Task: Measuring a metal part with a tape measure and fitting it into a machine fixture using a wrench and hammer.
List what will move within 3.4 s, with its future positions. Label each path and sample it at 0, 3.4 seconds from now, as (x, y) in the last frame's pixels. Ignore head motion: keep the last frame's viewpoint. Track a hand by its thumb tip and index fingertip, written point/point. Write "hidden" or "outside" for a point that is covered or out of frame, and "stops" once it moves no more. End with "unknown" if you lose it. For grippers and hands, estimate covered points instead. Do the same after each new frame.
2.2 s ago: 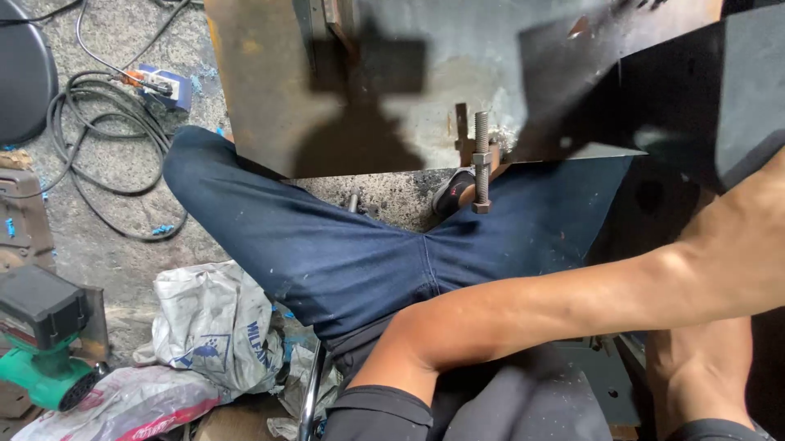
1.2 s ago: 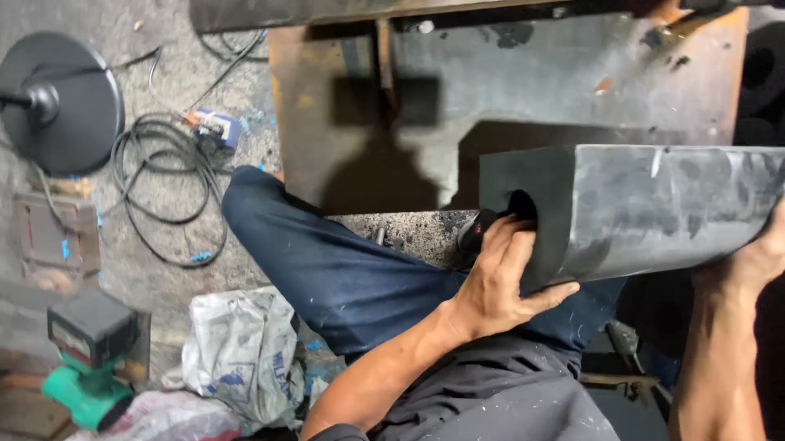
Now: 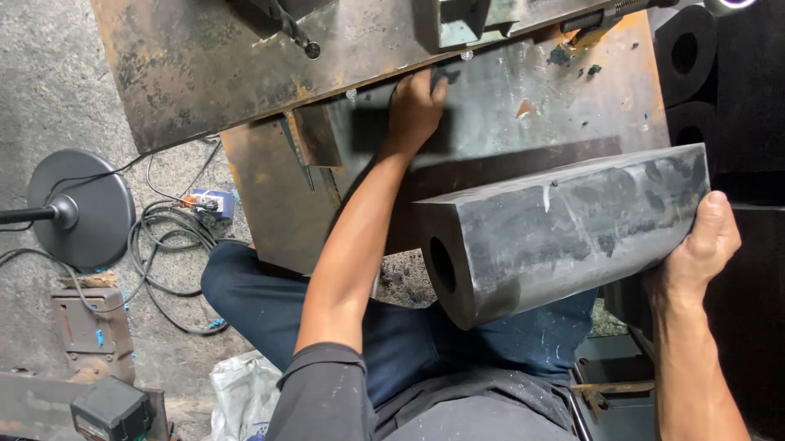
black rubber block with bore: (567, 233) (602, 226)
green cordless impact wrench: (113, 414) (310, 366)
left hand: (444, 81)/(434, 71) (367, 308)/(363, 294)
right hand: (718, 204)/(677, 214) (757, 215)/(719, 195)

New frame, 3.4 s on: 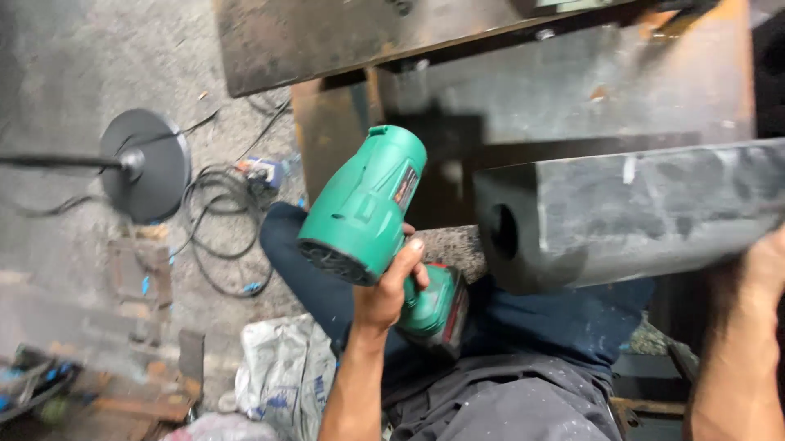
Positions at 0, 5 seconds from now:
black rubber block with bore: (632, 214) (566, 167)
green cordless impact wrench: (386, 239) (152, 399)
left hand: (413, 243)/(409, 233) (481, 255)/(447, 208)
right hand: outside/(752, 185) (779, 134)/(738, 112)

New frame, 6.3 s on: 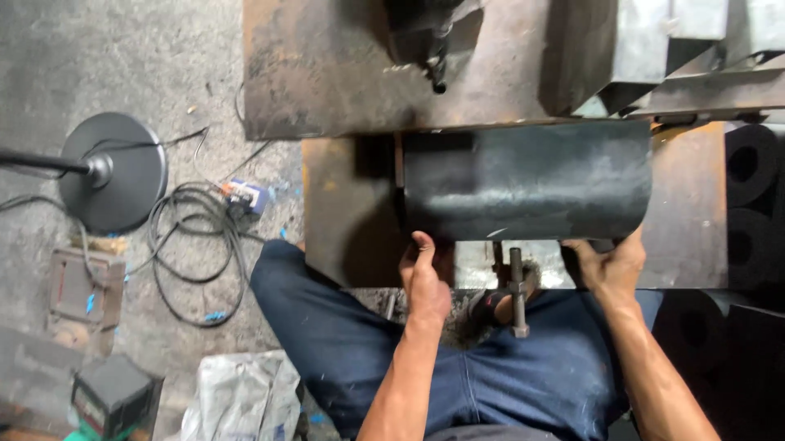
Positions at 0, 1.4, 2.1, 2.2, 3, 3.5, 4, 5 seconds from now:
black rubber block with bore: (525, 181) (520, 151) (532, 157) (523, 155) (536, 132) stops
welded square-tube spacer bar: (650, 51) (650, 51) (650, 51) (650, 51) (613, 15) (582, 59) (537, 192) (531, 191)
hex-head clamping bolt: (518, 292) (518, 292) (518, 292) (518, 292) (518, 292) (518, 292) (539, 292) (526, 274)
left hand: (421, 231)/(432, 224) (419, 199)/(396, 185) (459, 189)/(401, 141) (452, 183)/(403, 140) outside (684, 52)/outside (555, 259)/(601, 201) (489, 209)/(535, 190)
right hand: (566, 231)/(609, 205) (584, 194)/(630, 144) (571, 191)/(590, 154) (567, 191)/(585, 158) (593, 277)/(593, 258) (580, 280)/(569, 268) (550, 330)/(557, 304) (550, 303)/(514, 306)

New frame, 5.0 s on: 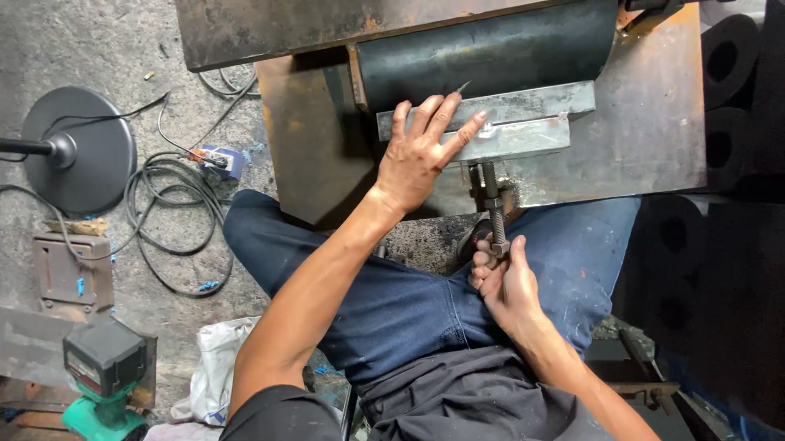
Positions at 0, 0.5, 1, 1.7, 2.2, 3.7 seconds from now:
left hand: (443, 142)/(484, 111) (454, 151)/(468, 114) (458, 145)/(487, 109) (453, 147)/(491, 112) (450, 145)/(490, 110) (448, 153)/(497, 107)
right hand: (519, 235)/(484, 243) (504, 238)/(480, 242) (516, 243)/(492, 247) (517, 244)/(479, 247) (512, 242)/(470, 244) (506, 221)/(500, 253)

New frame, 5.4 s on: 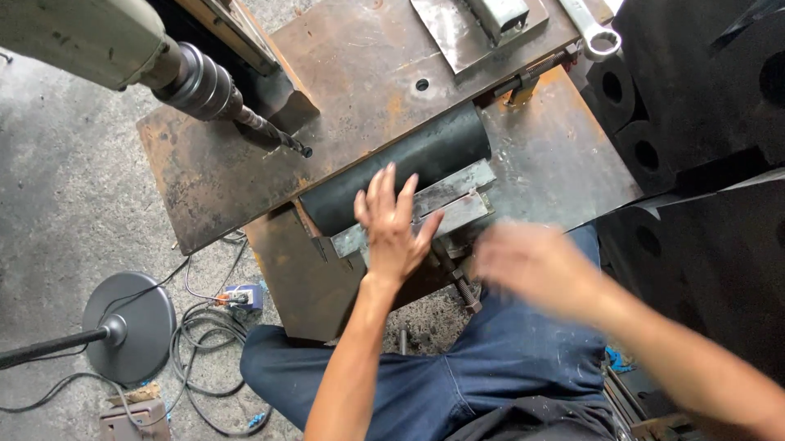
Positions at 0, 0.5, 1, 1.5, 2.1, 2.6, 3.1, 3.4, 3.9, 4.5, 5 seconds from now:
steel plate with welded square tube: (485, 21) (469, 41) (514, 142) (494, 135) (485, 121) stops
long dark clamping bolt: (535, 72) (535, 72) (535, 72) (535, 72) (535, 72) (531, 80) (535, 79) (532, 81) (532, 90) stops
left hand: (441, 213)/(412, 177) (446, 182)/(421, 152) (439, 181)/(420, 149) stops
right hand: (481, 268)/(482, 268) (463, 9)/(480, 18) (532, 148)/(540, 120) (503, 141)/(504, 122) (520, 105)/(532, 108) (566, 55)/(554, 50) (563, 52)/(563, 77) (573, 52)/(566, 66) (564, 60)/(563, 70) (561, 67)/(555, 67) (572, 62)/(559, 78)

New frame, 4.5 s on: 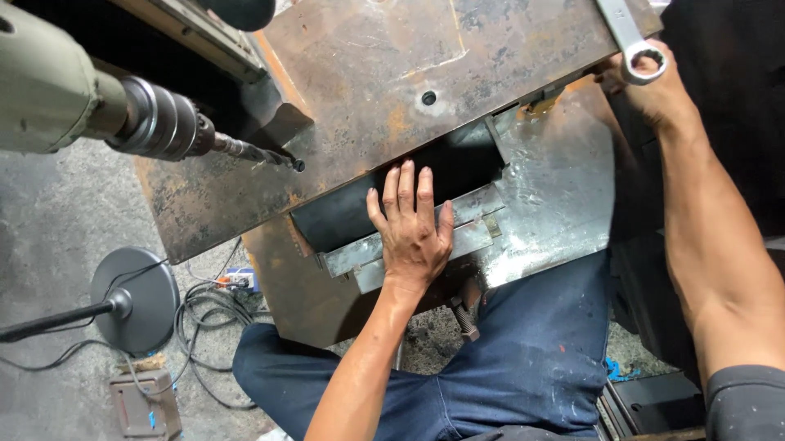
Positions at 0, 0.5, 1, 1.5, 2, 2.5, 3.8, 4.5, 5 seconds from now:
silver combination wrench: (624, 29) (624, 29) (618, 7) (657, 180) (636, 161) (652, 154) (660, 179) (684, 56) (668, 176)
right hand: (606, 62)/(598, 61) (619, 53)/(601, 70) (611, 76)/(646, 39) (644, 253)/(637, 258) (641, 230)/(644, 232) (675, 210)/(673, 199) (656, 191)/(653, 174) (658, 27)/(659, 56) (669, 176)/(655, 172)

